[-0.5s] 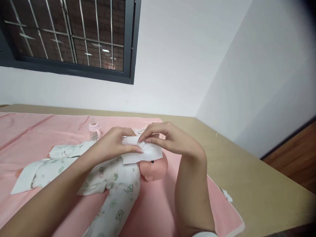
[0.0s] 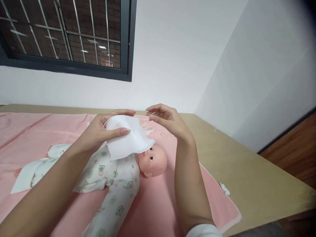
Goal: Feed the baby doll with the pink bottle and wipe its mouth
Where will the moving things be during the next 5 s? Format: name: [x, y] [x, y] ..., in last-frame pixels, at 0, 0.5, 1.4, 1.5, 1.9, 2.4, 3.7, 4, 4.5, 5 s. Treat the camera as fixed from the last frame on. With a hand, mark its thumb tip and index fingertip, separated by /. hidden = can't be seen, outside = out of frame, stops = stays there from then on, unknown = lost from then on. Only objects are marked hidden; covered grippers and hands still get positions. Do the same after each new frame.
white tissue: [127, 137] [128, 147] [136, 152] [135, 152] [136, 151] [137, 149] [138, 149] [138, 146] [125, 148] [127, 156]
left hand: [131, 129]/[134, 120] [137, 141]/[134, 140] [140, 153]/[133, 154] [140, 152]/[136, 154] [136, 148]/[138, 149] [136, 145]/[139, 148] [133, 145]/[143, 151] [133, 143]/[142, 148] [123, 149]/[128, 153] [125, 155]/[132, 155]
right hand: [149, 116]/[147, 111] [152, 122]/[151, 122] [149, 134]/[148, 133] [149, 134]/[148, 133] [148, 135]/[148, 133] [149, 134]/[148, 133] [149, 134]/[148, 133] [149, 134]/[148, 133] [152, 138]/[152, 136] [164, 153]/[163, 150]

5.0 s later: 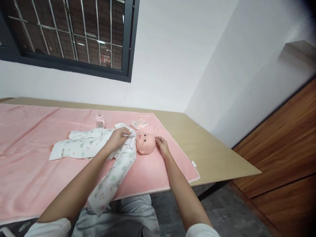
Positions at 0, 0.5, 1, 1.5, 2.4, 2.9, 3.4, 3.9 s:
white tissue: [129, 138] [135, 138] [135, 139] [135, 138] [133, 135] [136, 138] [137, 134] [134, 132]
left hand: [129, 136]/[133, 137] [133, 138]/[139, 140] [132, 138]/[138, 140] [133, 135]/[135, 137] [137, 134]/[136, 135] [137, 137]/[140, 138] [137, 132]/[140, 133] [131, 131]/[138, 135]
right hand: [156, 139]/[155, 138] [154, 140]/[153, 139] [154, 139]/[154, 139] [155, 139]/[154, 139] [157, 149]/[152, 147] [152, 150]/[149, 145] [155, 148]/[153, 141] [158, 136]/[156, 132]

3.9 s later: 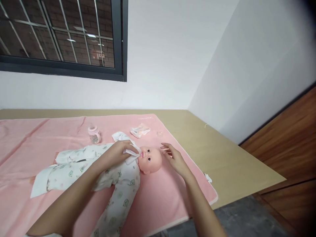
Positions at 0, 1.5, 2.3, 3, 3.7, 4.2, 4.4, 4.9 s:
white tissue: [133, 153] [133, 157] [135, 153] [135, 153] [125, 142] [145, 134] [150, 131] [141, 121]
left hand: [130, 153]/[138, 155] [127, 154]/[137, 156] [128, 153]/[141, 151] [128, 153]/[141, 151] [126, 145]/[134, 146] [97, 124]/[99, 121] [83, 122]/[83, 119] [95, 132]/[89, 126]
right hand: [163, 151]/[161, 145] [148, 145]/[145, 145] [148, 145]/[145, 145] [149, 145]/[145, 144] [134, 147]/[133, 147] [151, 126]/[154, 128] [154, 124]/[159, 124] [146, 118]/[146, 117]

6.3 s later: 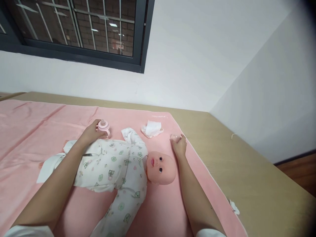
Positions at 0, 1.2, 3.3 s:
pink baby bottle: [103, 129] [135, 146] [181, 135]
clear bottle cap: [174, 138] [147, 135] [184, 127]
left hand: [108, 133]/[105, 123] [135, 153]/[130, 123] unknown
right hand: [173, 139]/[181, 134] [146, 147]/[148, 122] [174, 132]/[190, 127]

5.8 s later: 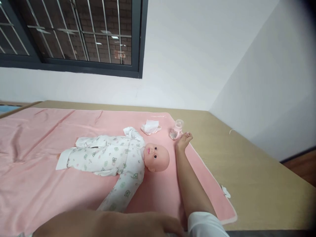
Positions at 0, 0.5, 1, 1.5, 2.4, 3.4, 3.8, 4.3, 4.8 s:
pink baby bottle: [176, 132] [176, 132] [176, 132] [176, 132] [176, 131] [173, 122] [137, 128] [131, 131] [103, 120]
clear bottle cap: [179, 124] [179, 124] [179, 124] [179, 124] [180, 124] [181, 115] [145, 121] [148, 120] [171, 125]
right hand: [188, 132]/[188, 132] [185, 132]/[185, 133] [186, 134]/[184, 133] [185, 134]/[183, 133] [184, 126]/[187, 124] [172, 120]/[184, 108] [135, 130]/[146, 110] [139, 127]/[146, 112] [167, 126]/[171, 121]

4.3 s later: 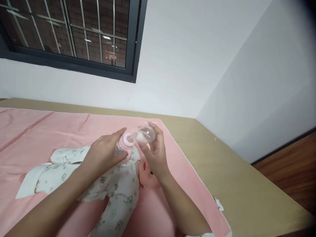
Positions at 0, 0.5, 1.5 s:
pink baby bottle: [124, 144] [89, 128] hidden
clear bottle cap: [147, 134] [165, 134] [163, 142]
left hand: [123, 149]/[126, 131] [93, 131]/[91, 120] unknown
right hand: [136, 143]/[143, 124] [161, 135]/[165, 129] [171, 139]/[173, 137]

